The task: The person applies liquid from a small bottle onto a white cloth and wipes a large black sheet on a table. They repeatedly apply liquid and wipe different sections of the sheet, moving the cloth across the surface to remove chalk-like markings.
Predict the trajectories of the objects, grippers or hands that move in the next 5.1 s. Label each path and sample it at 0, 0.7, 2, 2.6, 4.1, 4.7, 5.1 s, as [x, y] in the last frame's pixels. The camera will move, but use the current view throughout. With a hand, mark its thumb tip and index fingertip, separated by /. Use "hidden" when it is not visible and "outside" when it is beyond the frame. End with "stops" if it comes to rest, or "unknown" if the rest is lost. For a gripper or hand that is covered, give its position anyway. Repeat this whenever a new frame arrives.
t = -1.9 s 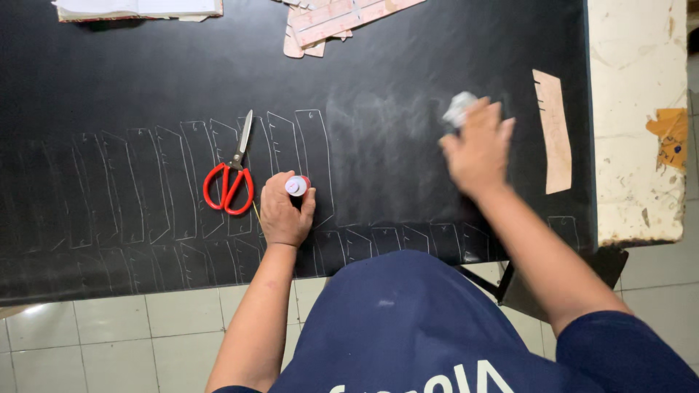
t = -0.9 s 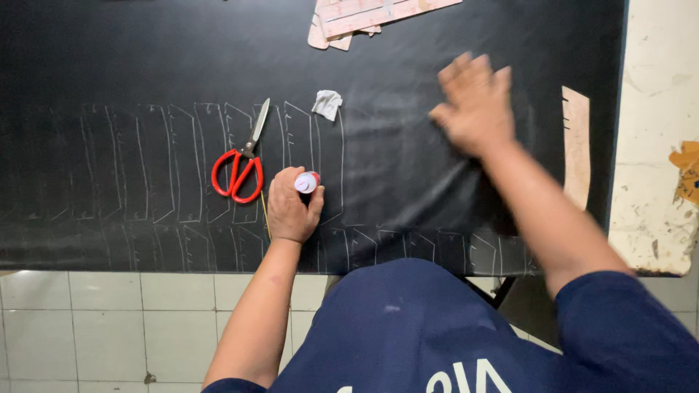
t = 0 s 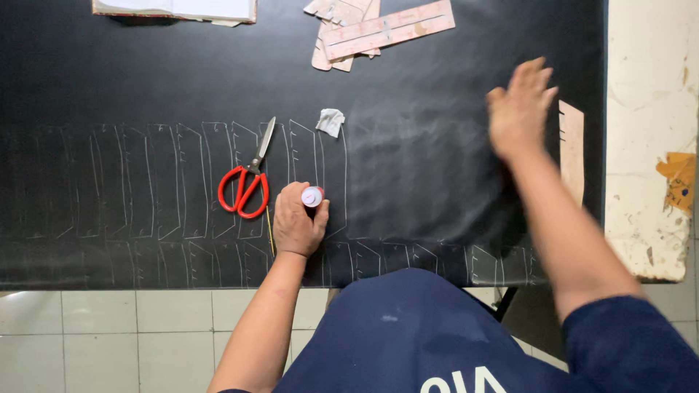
small white cloth: [330, 121] [330, 121] [330, 121] [330, 121] [325, 103] hidden hidden
small red bottle with white cap: [313, 196] [313, 198] [309, 198] [311, 199] [302, 199] [279, 191] [93, 255]
curved cardboard pattern piece: [572, 151] [572, 151] [572, 151] [572, 161] [370, 129] stops
left hand: [327, 200]/[306, 181] [326, 201]/[304, 183] [327, 198]/[307, 181] [331, 198]/[311, 184] outside [132, 319]/[135, 319] [77, 305]/[77, 283]
right hand: [476, 82]/[512, 46] [359, 139]/[369, 102] [476, 144]/[502, 105] [555, 180]/[579, 158] [292, 113]/[295, 108] [266, 200]/[273, 176] [97, 271]/[79, 243]

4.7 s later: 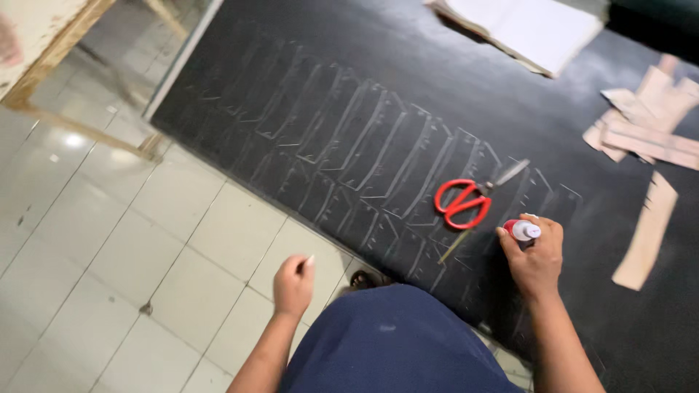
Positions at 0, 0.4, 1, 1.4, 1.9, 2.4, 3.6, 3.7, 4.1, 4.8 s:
small white cloth: hidden hidden hidden hidden hidden [46, 14] [16, 4] [16, 4] [16, 4] hidden
small red bottle with white cap: [522, 230] [343, 189] [139, 159] [117, 120] [82, 82] [9, 43] [9, 17] [9, 17] [9, 17] hidden
left hand: [314, 254]/[309, 254] [300, 219]/[299, 200] [139, 167]/[144, 126] [111, 123]/[128, 99] [76, 78]/[88, 72] outside/[8, 32] [24, 17]/outside [44, 30]/[22, 17] [121, 88]/[133, 75] [255, 154]/[269, 130]
right hand: [497, 229]/[520, 214] [333, 203]/[338, 173] [153, 170]/[134, 143] [145, 119]/[149, 115] [90, 67]/[100, 66] outside [232, 71]/[263, 83] [225, 68]/[256, 79] [217, 61]/[251, 71] [289, 210]/[322, 218]

